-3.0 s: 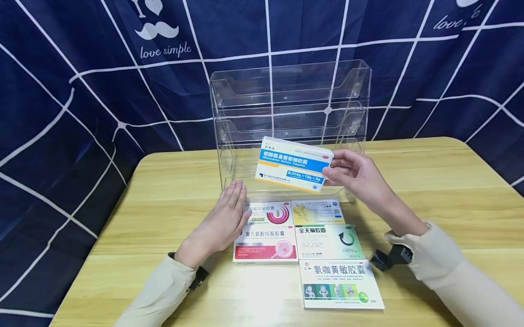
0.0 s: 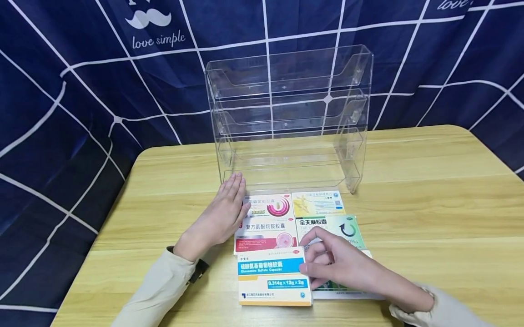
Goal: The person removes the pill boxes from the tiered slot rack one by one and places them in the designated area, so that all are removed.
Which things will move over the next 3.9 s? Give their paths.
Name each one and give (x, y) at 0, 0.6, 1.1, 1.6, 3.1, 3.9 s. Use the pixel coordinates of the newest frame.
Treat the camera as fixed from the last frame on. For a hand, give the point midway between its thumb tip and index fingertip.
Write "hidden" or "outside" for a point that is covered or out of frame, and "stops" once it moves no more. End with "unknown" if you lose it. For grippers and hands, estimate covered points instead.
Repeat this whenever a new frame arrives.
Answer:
blue, white and orange pill box: (274, 277) (267, 281) (267, 284) (266, 283) stops
right hand: (309, 260) (300, 265) (291, 298) (267, 316) (269, 297) (269, 296)

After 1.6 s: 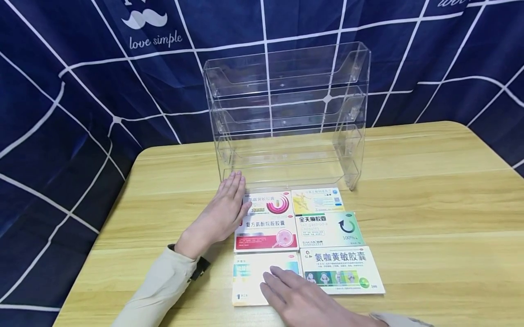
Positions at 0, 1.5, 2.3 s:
right hand: (268, 312) (270, 293) (270, 292)

